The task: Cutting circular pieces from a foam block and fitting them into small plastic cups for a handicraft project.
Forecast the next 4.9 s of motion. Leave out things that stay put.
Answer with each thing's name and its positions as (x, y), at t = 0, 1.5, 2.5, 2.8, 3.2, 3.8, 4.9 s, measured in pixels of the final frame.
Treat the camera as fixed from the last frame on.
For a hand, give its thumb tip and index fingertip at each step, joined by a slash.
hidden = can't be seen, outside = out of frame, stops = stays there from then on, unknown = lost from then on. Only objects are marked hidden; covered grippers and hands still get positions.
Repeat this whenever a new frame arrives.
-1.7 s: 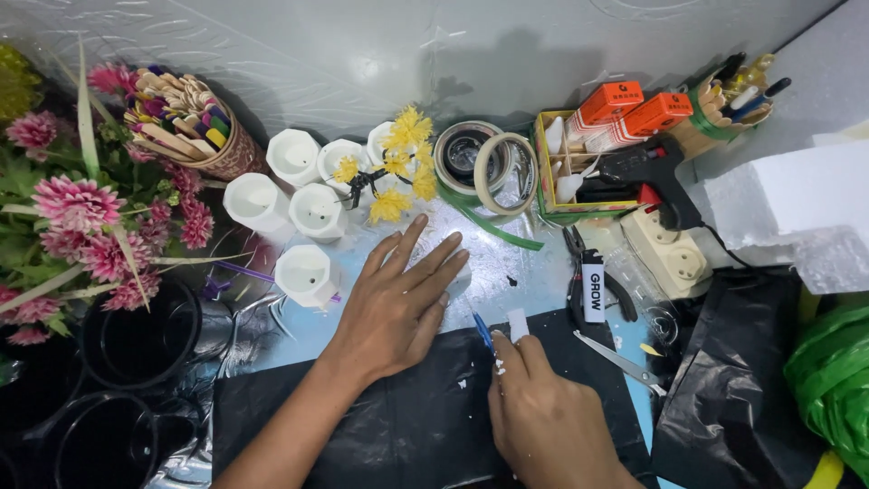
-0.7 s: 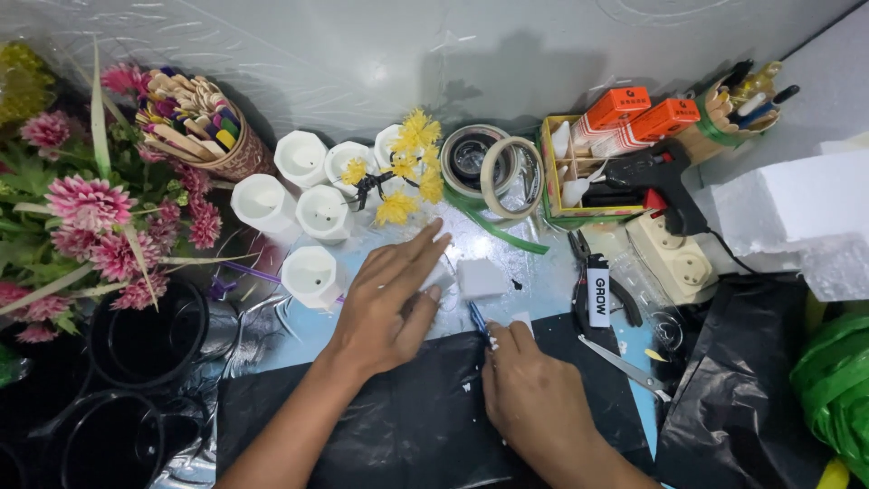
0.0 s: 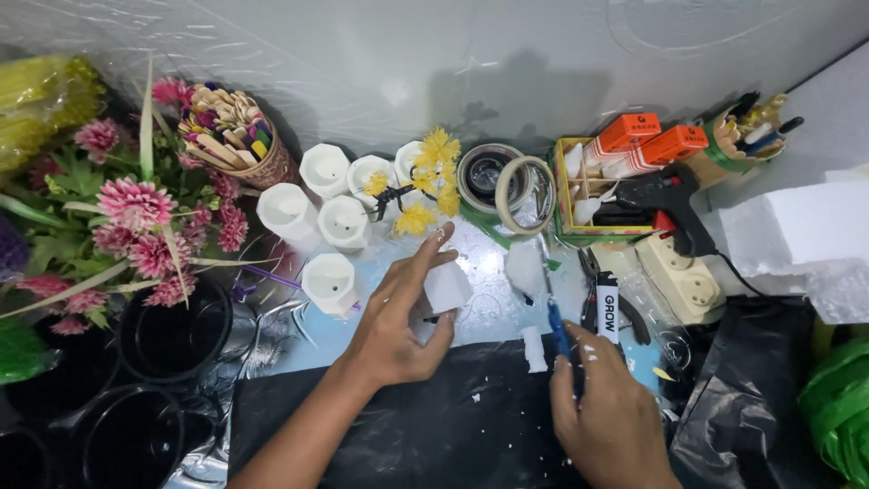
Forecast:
blue craft knife: (557, 323) (533, 316) (552, 303) (559, 305) (546, 293) (519, 316) (510, 317)
white foam piece marked with a circle: (447, 288) (482, 302) (491, 316) (478, 303) (467, 296) (469, 294) (460, 286)
large white foam offcut: (525, 268) (574, 287) stops
left hand: (452, 308)/(435, 236) (487, 324)/(483, 271) (486, 325)/(483, 264) (471, 309)/(467, 257) (464, 303)/(461, 267) (469, 303)/(457, 263) (471, 303)/(467, 278)
right hand: (560, 366)/(567, 322) (512, 348)/(524, 304) (505, 331)/(496, 302) (526, 327)/(515, 296) (543, 302)/(515, 294) (515, 335)/(513, 324) (510, 342)/(505, 291)

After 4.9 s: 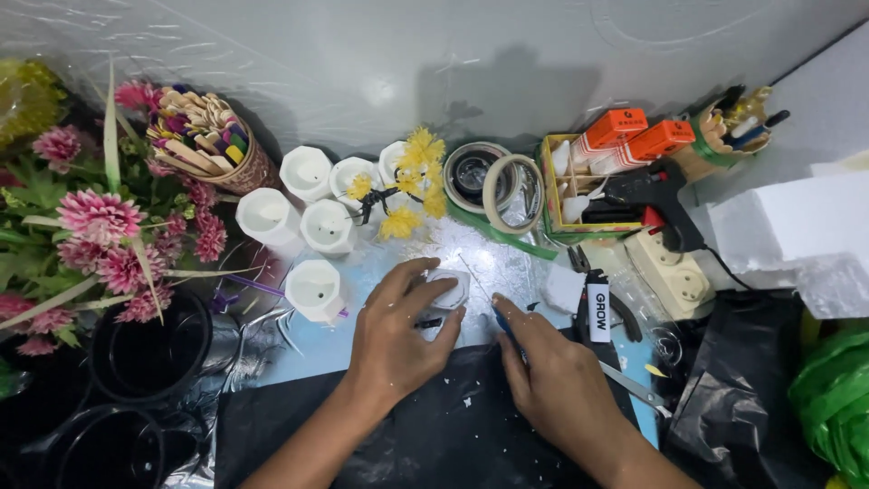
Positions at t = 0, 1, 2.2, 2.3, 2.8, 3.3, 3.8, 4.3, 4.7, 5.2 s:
blue craft knife: (500, 319) (487, 312) (488, 309) (487, 309) (476, 298) (482, 307) (479, 305) (476, 302) (478, 308) (473, 302)
right hand: (500, 344)/(494, 293) (497, 356)/(481, 302) (500, 353)/(484, 298) (500, 351)/(483, 299) (496, 344)/(478, 293) (506, 356)/(482, 302) (498, 351)/(477, 300) stops

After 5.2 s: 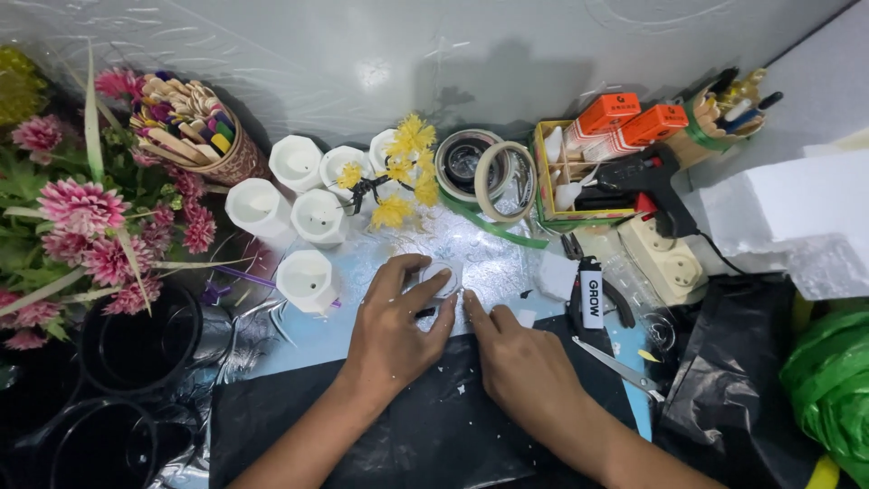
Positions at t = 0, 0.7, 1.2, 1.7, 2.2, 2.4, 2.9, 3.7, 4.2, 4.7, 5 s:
blue craft knife: (466, 292) (466, 294) (474, 291) (470, 298) (467, 289) (473, 296) (466, 287) (511, 285) (517, 283) (542, 287) (543, 284)
white foam piece marked with a circle: (440, 280) (440, 279) (442, 280) (434, 275) (436, 273) (435, 273) (437, 271) (438, 266) (456, 291) (480, 302) (475, 295)
small white foam offcut: hidden hidden hidden (454, 259) (454, 259) (454, 259) (455, 257) (478, 268) stops
left hand: (451, 295)/(448, 271) (450, 295)/(446, 270) (448, 299)/(442, 263) (440, 288)/(429, 252) (440, 288)/(430, 251) (439, 288)/(431, 253) (438, 289)/(431, 253) (437, 286)/(434, 251) (454, 317)/(460, 293) (461, 324)/(486, 302) (473, 321)/(452, 247)
right hand: (492, 345)/(467, 292) (492, 348)/(469, 296) (496, 341)/(479, 291) (494, 352)/(473, 299) (493, 340)/(468, 292) (500, 346)/(472, 297) (490, 334)/(467, 290) (511, 312)/(510, 261) (520, 292)/(503, 281) (506, 301)/(494, 280) (500, 301)/(500, 274)

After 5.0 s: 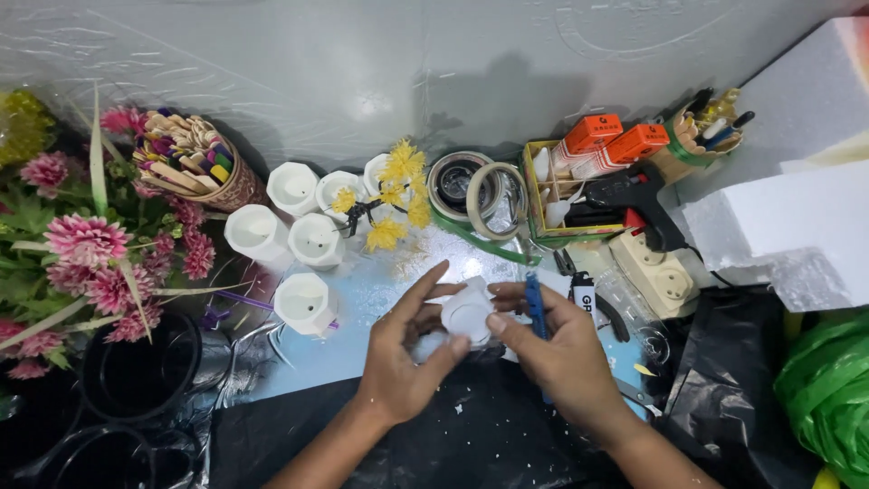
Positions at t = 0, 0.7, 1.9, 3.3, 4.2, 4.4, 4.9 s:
blue craft knife: (535, 302) (499, 341) (485, 345) (473, 334) (469, 324) (475, 333) (466, 320)
white foam piece marked with a circle: (468, 314) (438, 317) (429, 318) (437, 319) (425, 306) (421, 303) (419, 302)
left hand: (466, 339)/(445, 267) (448, 315)/(443, 306) (444, 317)/(444, 312) (458, 332)/(443, 312) (441, 309)/(430, 292) (433, 301)/(425, 287) (427, 299)/(422, 287)
right hand: (493, 319)/(493, 292) (502, 371)/(494, 322) (495, 382)/(484, 329) (480, 371)/(473, 319) (477, 367)/(470, 317) (482, 376)/(476, 325) (475, 359)/(467, 313)

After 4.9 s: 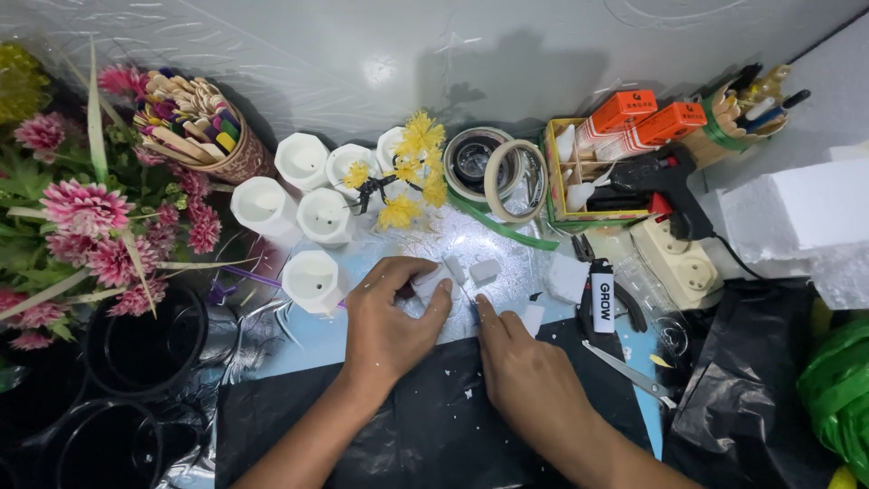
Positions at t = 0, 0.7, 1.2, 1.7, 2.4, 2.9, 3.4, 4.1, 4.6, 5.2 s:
blue craft knife: (478, 304) (512, 292) (514, 304) (510, 316) (530, 305) (492, 324) (491, 329) (481, 313) stops
white foam piece marked with a circle: (432, 285) (438, 283) (427, 309) (422, 311) (437, 295) stops
small white foam offcut: (485, 272) (485, 272) (485, 272) (496, 268) (513, 268) stops
small white foam offcut: (456, 270) (456, 275) (455, 278) (470, 254) (493, 256) stops
left hand: (441, 282)/(435, 270) (441, 307)/(432, 250) (433, 342)/(459, 264) (425, 337)/(436, 281) (448, 319)/(445, 272) (453, 309)/(457, 284) stops
right hand: (487, 345)/(480, 298) (520, 314)/(507, 277) (520, 325)/(510, 288) (517, 340)/(508, 301) (526, 331)/(525, 287) (495, 357)/(492, 304) (495, 361)/(490, 308) (489, 348)/(478, 302) (498, 363)/(485, 309) (493, 358)/(483, 308)

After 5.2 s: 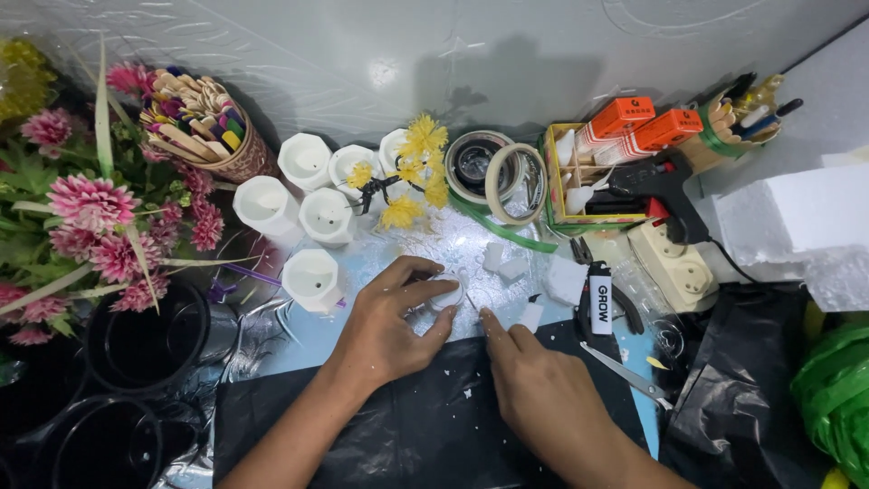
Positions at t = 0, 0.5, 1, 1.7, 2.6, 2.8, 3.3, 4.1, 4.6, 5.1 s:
blue craft knife: (482, 318) (479, 315) (479, 311) (487, 315) (484, 309) (485, 307) (500, 305) (540, 313) (563, 321) (563, 321)
white foam piece marked with a circle: (444, 292) (445, 293) (441, 286) (443, 280) (443, 281) (443, 281) (448, 283) (498, 318) (530, 297) (541, 292)
small white plastic cup: (312, 278) (312, 278) (312, 278) (312, 278) (312, 278) (312, 278) (312, 278) (312, 278) (312, 278) (353, 289)
left hand: (453, 308)/(458, 286) (458, 314)/(456, 285) (456, 302)/(448, 277) (446, 281)/(442, 260) (457, 293)/(442, 259) (454, 291)/(445, 262) (458, 296)/(441, 243) (480, 339)/(496, 304) (361, 309)/(265, 242) (376, 313)/(314, 245)
right hand: (492, 358)/(483, 308) (488, 356)/(481, 306) (490, 351)/(481, 303) (493, 350)/(488, 304) (494, 346)/(486, 301) (493, 347)/(486, 300) (502, 336)/(501, 290) (486, 346)/(495, 277) (509, 318)/(546, 264) (518, 318)/(551, 260)

